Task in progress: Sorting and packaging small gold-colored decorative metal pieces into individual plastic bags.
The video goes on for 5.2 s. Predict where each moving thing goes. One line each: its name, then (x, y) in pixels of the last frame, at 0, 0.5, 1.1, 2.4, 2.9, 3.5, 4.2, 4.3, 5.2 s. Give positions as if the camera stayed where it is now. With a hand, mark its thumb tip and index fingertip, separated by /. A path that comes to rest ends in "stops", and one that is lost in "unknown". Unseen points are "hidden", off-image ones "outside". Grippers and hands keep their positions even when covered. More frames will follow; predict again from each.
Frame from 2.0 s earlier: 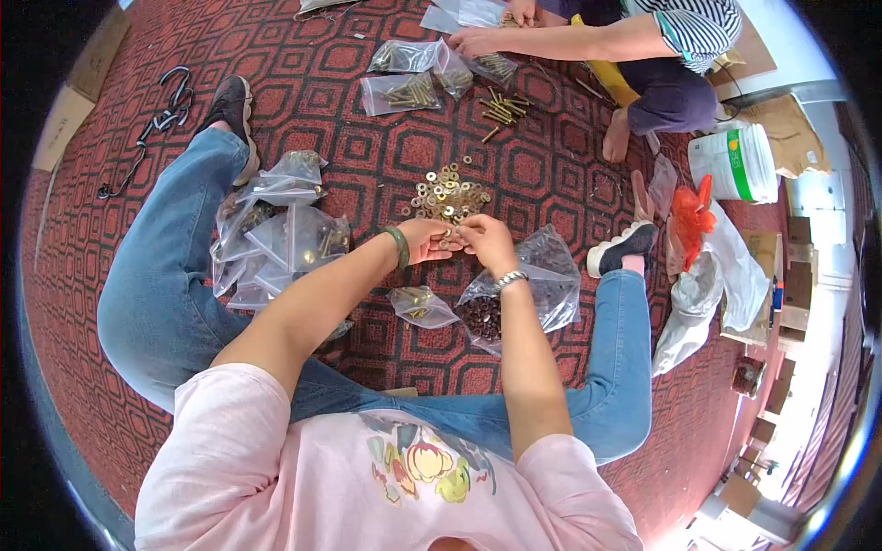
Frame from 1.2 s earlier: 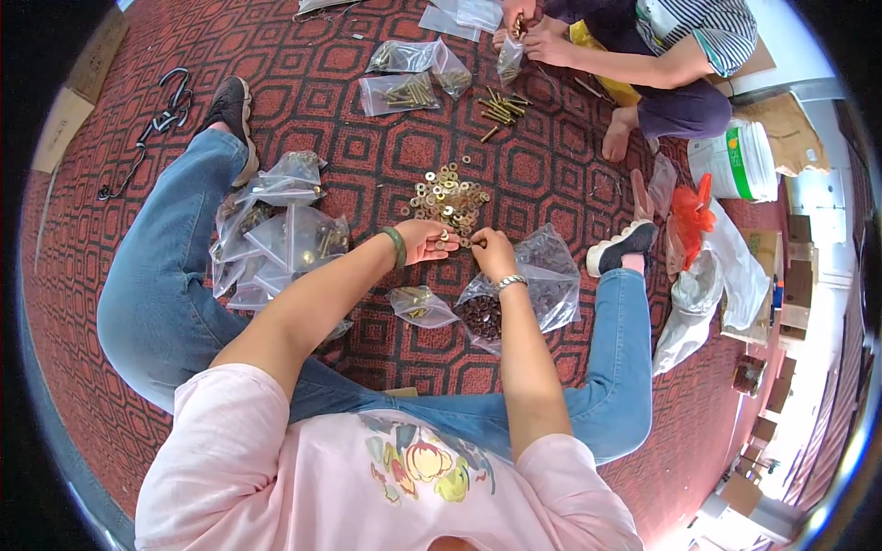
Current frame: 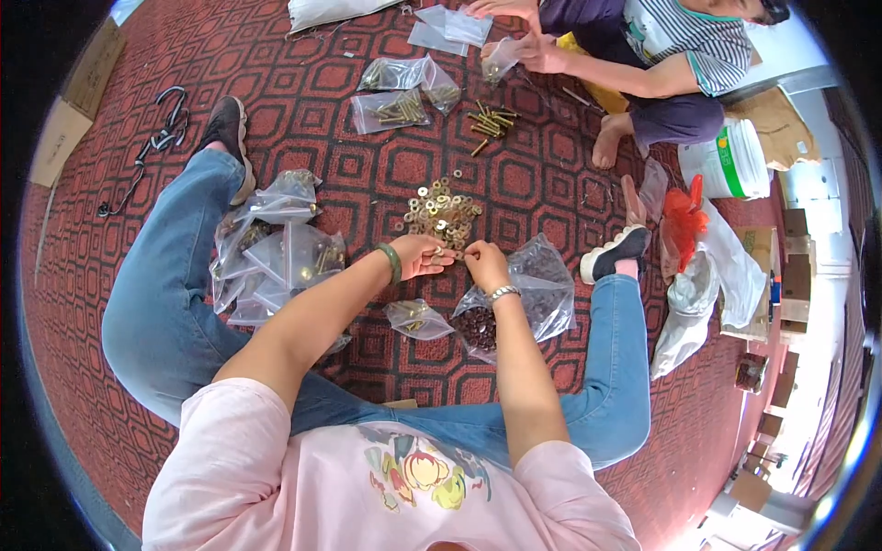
left hand: (435, 245)/(444, 245) (439, 240)/(446, 241) (436, 235)/(441, 230) (431, 236)/(437, 230) (431, 236)/(437, 230) (430, 235)/(435, 230) (428, 226)/(435, 224) (435, 222)/(441, 221) (434, 222)/(439, 223)

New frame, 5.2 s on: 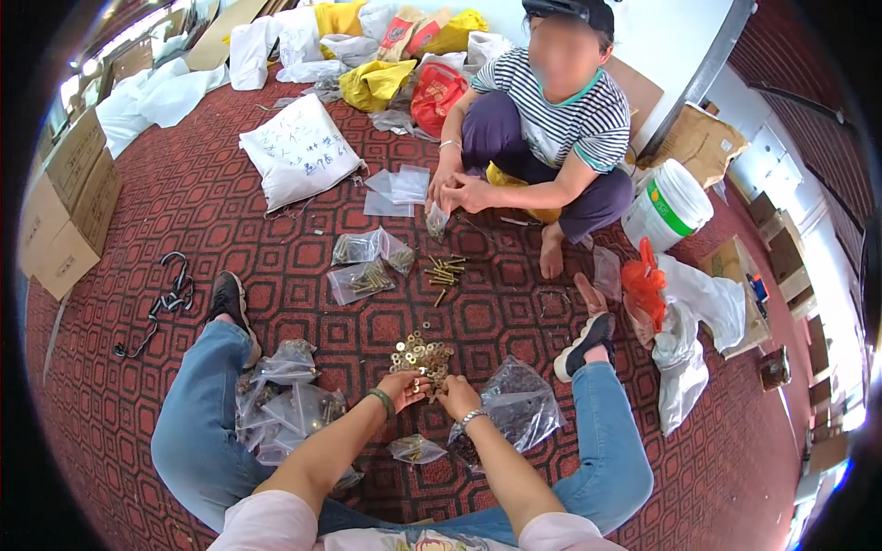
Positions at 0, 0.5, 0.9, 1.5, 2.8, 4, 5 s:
handful of gold metal washers: (416, 386) (417, 387) (419, 379) (419, 368) (426, 365) stops
left hand: (419, 367)/(424, 367) (418, 373)/(423, 371) (415, 373)/(419, 368) (419, 355)/(425, 347) (426, 349)/(434, 346) (427, 351)/(434, 350) (435, 361)/(441, 352)
right hand: (443, 396)/(449, 390) (443, 398)/(446, 390) (439, 378)/(439, 374) (429, 369)/(428, 362) (433, 361)/(433, 353) (441, 357)/(441, 360) (468, 340)/(451, 338)

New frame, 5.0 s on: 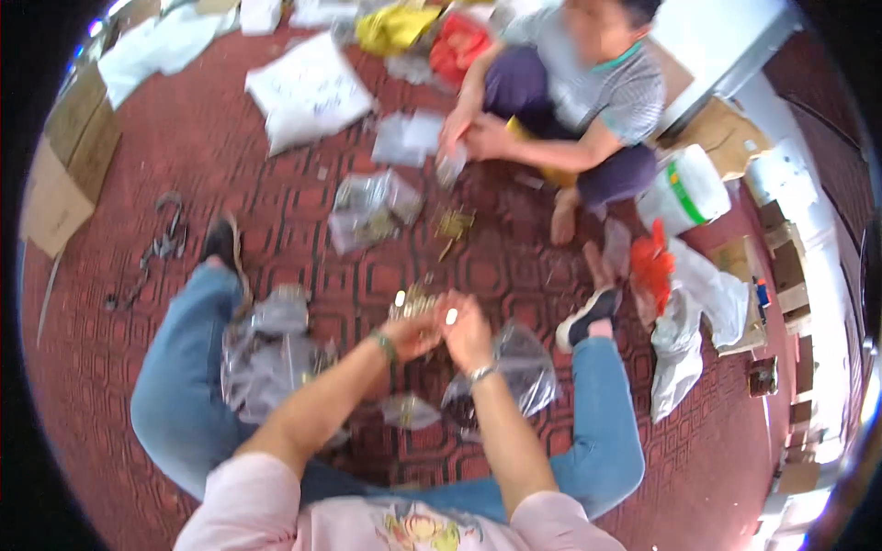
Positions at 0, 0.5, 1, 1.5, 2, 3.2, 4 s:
handful of gold metal washers: (427, 326) (417, 328) (417, 325) (431, 301) (417, 321) (432, 318) (433, 317)
left hand: (435, 317)/(441, 309) (425, 315)/(431, 310) (418, 308)/(424, 306) (432, 289)/(440, 281) (421, 305)/(432, 299) (429, 310)/(440, 300) (430, 308)/(439, 300)
right hand: (471, 298)/(454, 295) (433, 318)/(425, 303) (445, 273)/(452, 255) (463, 296)/(459, 285) (432, 320)/(429, 308) (452, 306)/(446, 302) (454, 309)/(447, 304)

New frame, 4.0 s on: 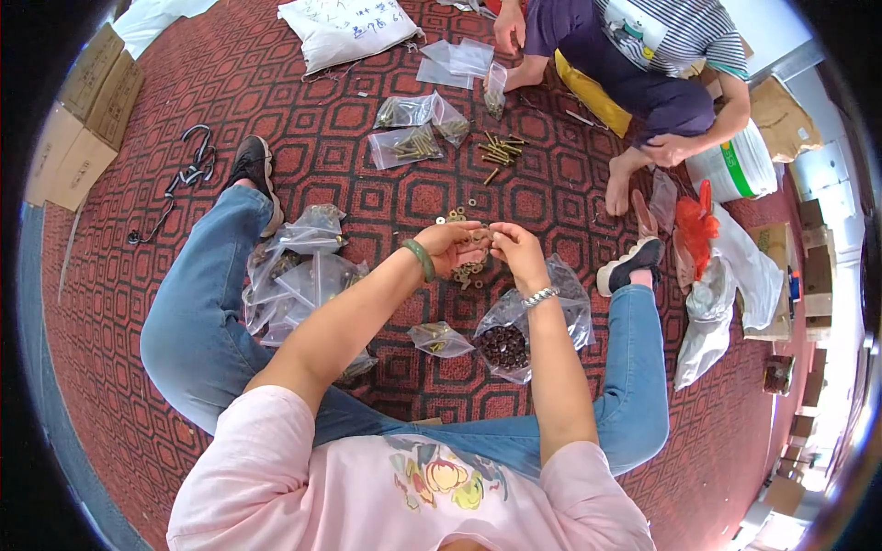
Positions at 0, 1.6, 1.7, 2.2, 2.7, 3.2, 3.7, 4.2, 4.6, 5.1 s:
handful of gold metal washers: (473, 242) (470, 244) (469, 244) (466, 246) (471, 244) (457, 243) (451, 247) (450, 261) (447, 273) (448, 271)
left hand: (470, 233)/(480, 226) (466, 236)/(474, 232) (468, 236)/(475, 232) (466, 243)/(477, 231) (466, 234)/(475, 228) (459, 228)/(466, 229) (457, 230)/(463, 232) (453, 243)/(459, 244) (454, 253)/(460, 255) (452, 254)/(458, 257)
right hand: (495, 236)/(489, 230) (490, 236)/(484, 230) (491, 236)/(485, 230) (491, 236)/(485, 230) (492, 239)/(488, 232) (496, 268)/(497, 261) (481, 286)/(483, 278) (478, 276)/(481, 269) (480, 258)/(485, 254) (485, 262)/(488, 259)

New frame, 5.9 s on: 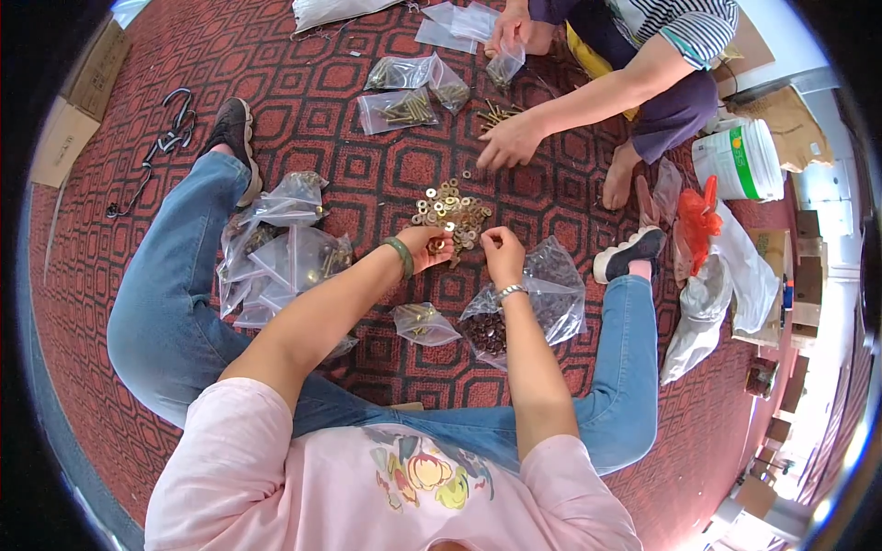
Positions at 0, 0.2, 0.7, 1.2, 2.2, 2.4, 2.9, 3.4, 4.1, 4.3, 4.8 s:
handful of gold metal washers: (440, 245) (440, 247) (444, 245) (452, 242) (456, 238) (452, 238) (454, 233) (455, 232) stops
left hand: (440, 230)/(447, 235) (439, 231)/(446, 236) (443, 236)/(452, 231) (451, 239)/(460, 231) (446, 240)/(467, 225) (442, 239)/(466, 223) (441, 236)/(465, 220) (445, 230)/(465, 218) stops
right hand: (485, 239)/(485, 235) (477, 238)/(479, 233) (475, 239)/(476, 232) (483, 231)/(481, 226) (478, 235)/(469, 230) (472, 239)/(459, 231) (479, 236)/(467, 226) (482, 237)/(472, 230) (473, 238)/(469, 236) (473, 237)/(469, 236) (482, 224)/(478, 223)

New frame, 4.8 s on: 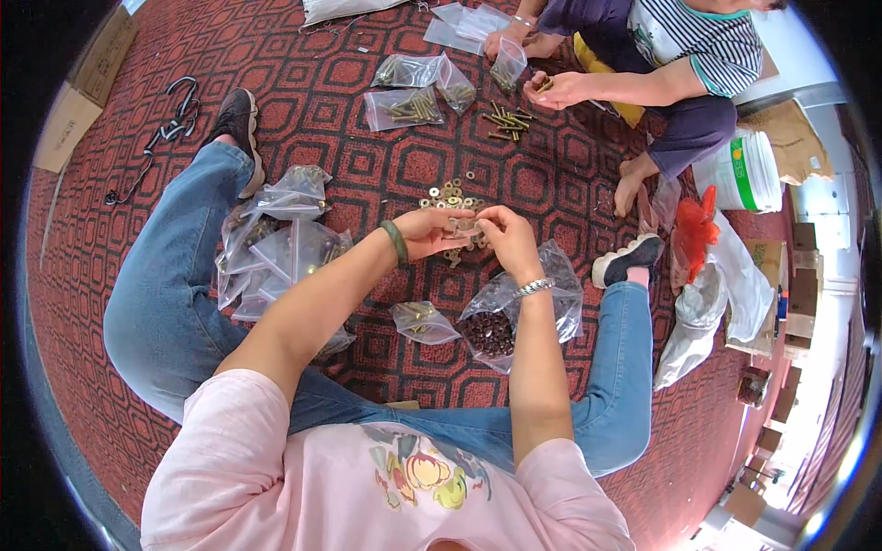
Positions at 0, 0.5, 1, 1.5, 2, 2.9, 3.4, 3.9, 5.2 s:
handful of gold metal washers: (462, 227) (460, 225) (453, 219) (457, 222) (458, 222) (445, 232) (441, 233) (445, 238) hidden
left hand: (447, 234)/(473, 215) (443, 234)/(472, 212) (444, 224)/(467, 207) (448, 222)/(469, 207) (449, 223)/(471, 207) (448, 216)/(458, 220) (447, 219)/(454, 222) (453, 227)/(460, 228) (418, 304)/(426, 300)
right hand: (484, 225)/(480, 224) (486, 225)/(481, 222) (473, 236)/(464, 231) (488, 227)/(478, 218) (487, 225)/(480, 215) (494, 245)/(497, 241) (481, 243)/(484, 242) (469, 229)/(467, 226) (454, 305)/(453, 293)

